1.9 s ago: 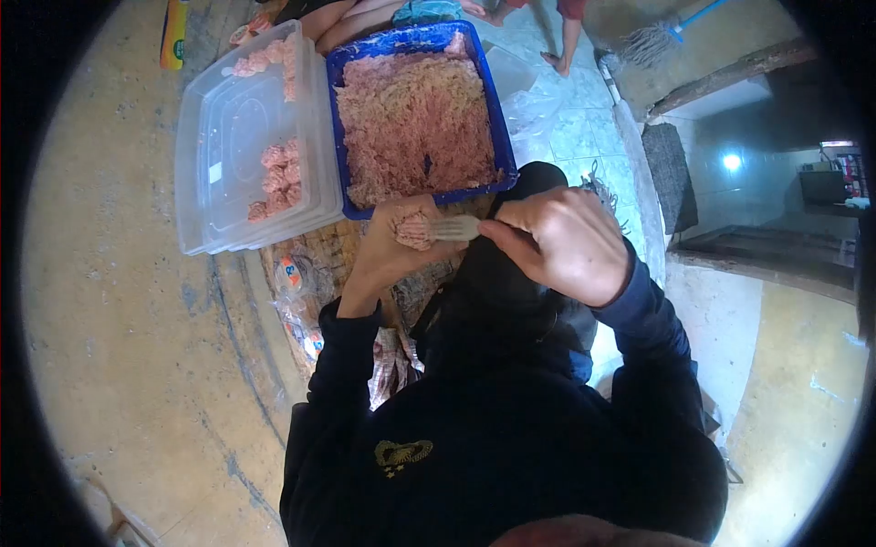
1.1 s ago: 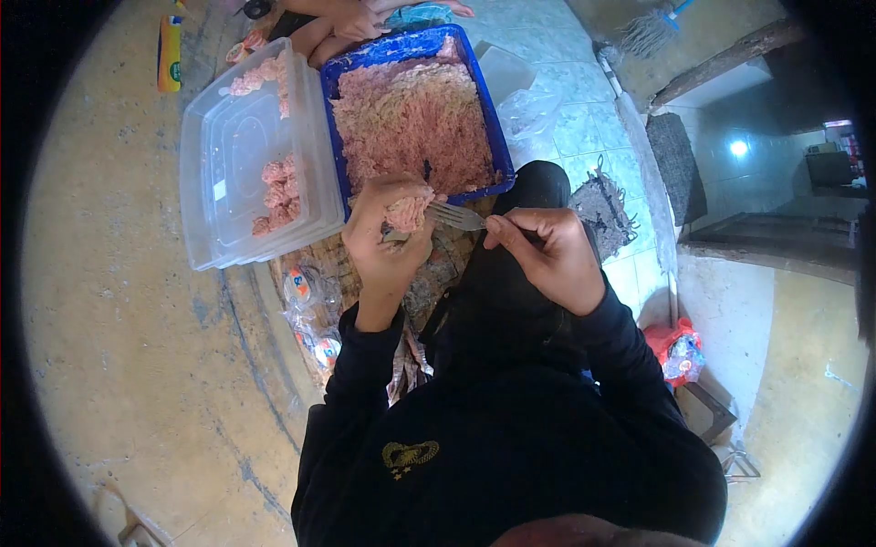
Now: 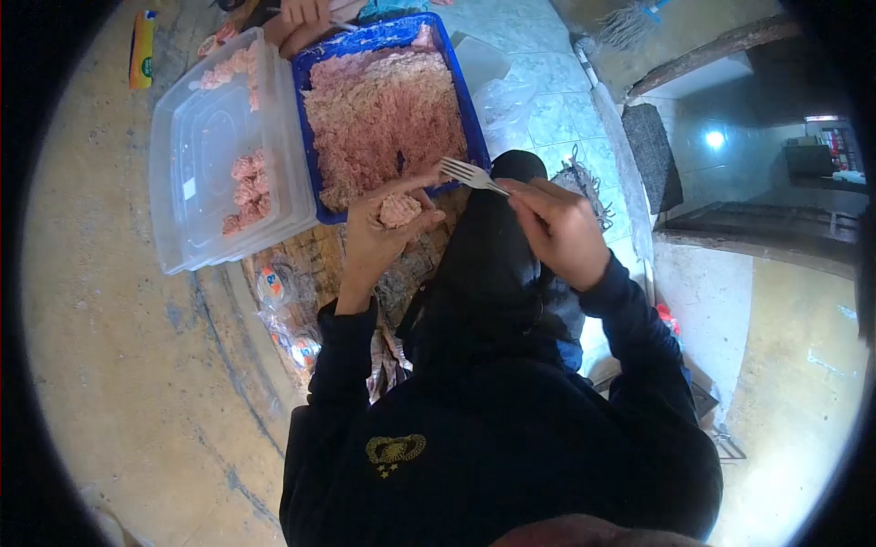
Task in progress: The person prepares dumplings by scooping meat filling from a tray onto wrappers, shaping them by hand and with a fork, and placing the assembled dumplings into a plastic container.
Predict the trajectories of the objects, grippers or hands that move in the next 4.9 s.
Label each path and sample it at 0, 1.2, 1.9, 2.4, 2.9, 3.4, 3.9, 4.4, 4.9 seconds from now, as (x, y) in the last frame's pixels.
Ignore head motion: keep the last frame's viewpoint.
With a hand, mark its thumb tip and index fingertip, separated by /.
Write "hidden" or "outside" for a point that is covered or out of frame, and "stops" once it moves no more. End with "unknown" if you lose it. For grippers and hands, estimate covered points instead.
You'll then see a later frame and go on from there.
metal fork: (475, 176) (424, 221) (515, 241) (507, 227) (444, 137) hidden hidden hidden hidden
pink meat dumpling: (398, 211) (380, 220) (203, 201) (227, 202) stops
dumpling wrapper with meat filling: hidden hidden (381, 241) (381, 241) (381, 241) (373, 245) (366, 249) (360, 253) (359, 259)
left hand: (438, 214)/(425, 195) (431, 222)/(411, 205) (213, 217)/(205, 180) (228, 225)/(235, 190) (299, 263)/(299, 228) (392, 255)/(391, 243) (389, 249)/(385, 241) (358, 264)/(343, 246) (352, 256)/(350, 250)
right hand: (518, 205)/(505, 187) (459, 235)/(461, 237) (541, 249)/(538, 250) (532, 234)/(531, 229) (458, 128)/(466, 130) (421, 146)/(422, 138) (428, 159)/(433, 151) (416, 167)/(423, 157) (420, 167)/(421, 157)

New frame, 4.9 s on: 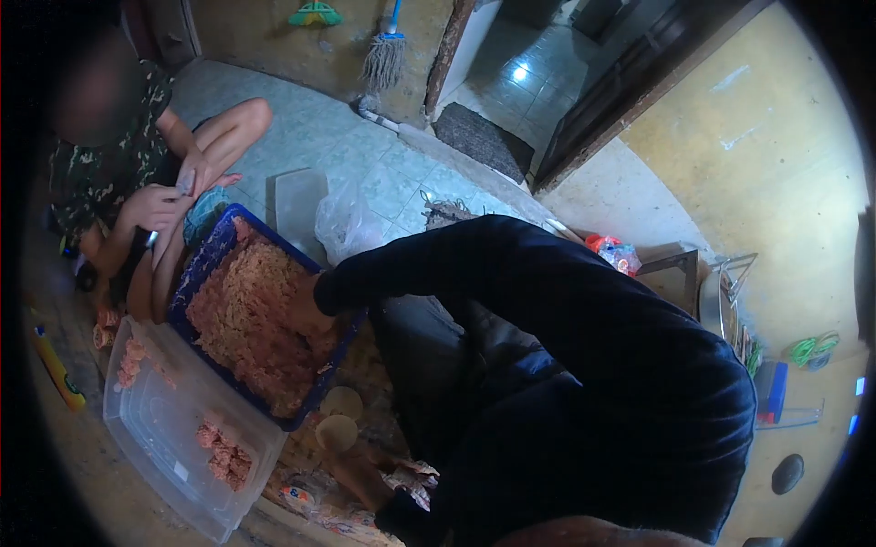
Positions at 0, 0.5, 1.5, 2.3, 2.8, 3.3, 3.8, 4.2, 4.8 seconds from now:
metal fork: hidden hidden (311, 375) (318, 359) (370, 310) (350, 375) (341, 386) (346, 390) (349, 404)
dumpling wrapper with meat filling: (337, 433) (337, 435) (296, 382) (300, 381) (299, 387) (321, 396) (318, 394) (308, 406) (324, 420)
left hand: (330, 436)/(326, 431) (342, 440)/(326, 434) (266, 390)/(275, 359) (295, 378)/(281, 366) (276, 397)/(275, 371) (305, 392)/(304, 368) (297, 403)/(297, 368) (295, 406)/(287, 377) (299, 438)/(279, 395)
right hand: (319, 334)/(313, 325) (318, 336)/(302, 333) (344, 366)/(314, 365) (341, 363)/(332, 357) (394, 311)/(393, 311) (372, 371)/(376, 366) (357, 378)/(364, 374) (365, 376)/(370, 372) (374, 387)/(376, 385)

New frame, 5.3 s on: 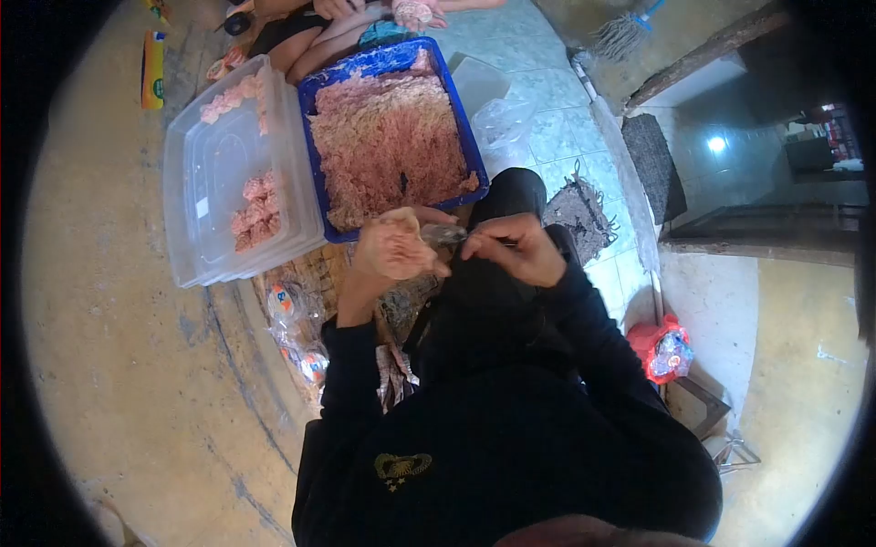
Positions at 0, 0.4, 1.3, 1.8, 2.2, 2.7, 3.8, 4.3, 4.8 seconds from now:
metal fork: (449, 235) (433, 241) (432, 255) (429, 246) (429, 243) (430, 240) (432, 231) (436, 242) (429, 244)
dumpling wrapper with meat filling: (400, 243) (400, 238) (387, 257) (399, 229) (394, 237) (379, 235) (395, 224) (408, 232) (410, 241)
left hand: (441, 265)/(426, 228) (458, 252)/(425, 223) (426, 289)/(427, 206) (449, 240)/(409, 211) (429, 270)/(434, 225) (427, 230)/(415, 210) (434, 235)/(434, 209) (449, 250)/(436, 222) (457, 259)/(433, 243)
right hand: (469, 243)/(466, 252) (454, 255)/(452, 254) (459, 265)/(459, 265) (447, 264)/(444, 263) (443, 267)/(444, 266) (460, 253)/(475, 257) (459, 249)/(480, 251) (470, 249)/(481, 247) (458, 249)/(474, 249)

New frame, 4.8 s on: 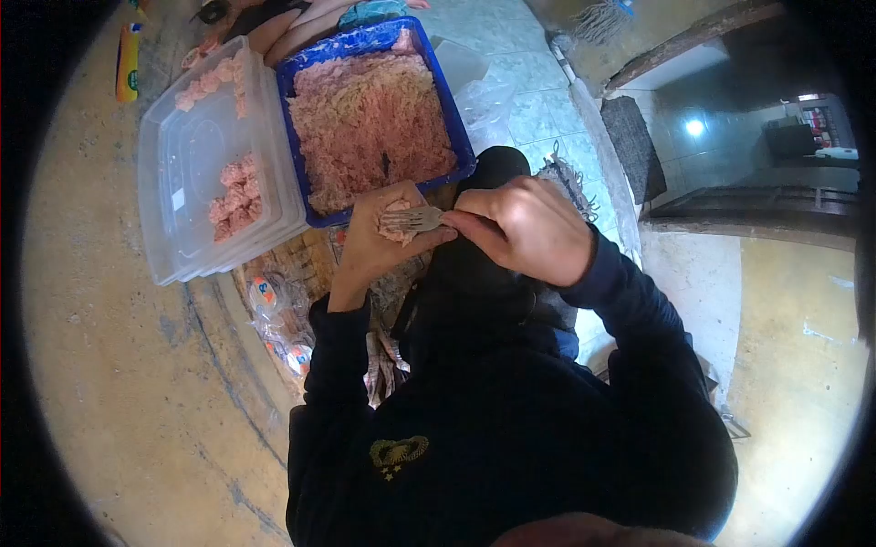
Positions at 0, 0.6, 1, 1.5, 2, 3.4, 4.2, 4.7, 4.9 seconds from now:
metal fork: (424, 219) (454, 214) (483, 201) (462, 217) (486, 237) hidden (408, 154) (422, 142) (416, 151)
dumpling wrapper with meat filling: (400, 220) (412, 220) (430, 213) (427, 211) (194, 183) (213, 187) stops
round dumpling wrapper: (361, 244) (361, 244) (361, 244) (361, 244) (361, 244) (377, 245) (391, 161) (359, 173) (334, 191)
left hand: (452, 236)/(426, 220) (467, 224)/(455, 186) (482, 231)/(468, 191) (483, 225)/(460, 165) (196, 197)/(193, 164) (380, 249)/(381, 243) (353, 148)/(375, 129) (346, 167)/(352, 148) (325, 184)/(322, 163)
right hand: (456, 224)/(472, 223) (484, 221)/(490, 216) (514, 212)/(520, 216) (495, 230)/(498, 228) (511, 245)/(516, 248) (440, 141)/(444, 139) (443, 190)/(414, 154) (453, 152)/(450, 151) (431, 113)/(435, 117)

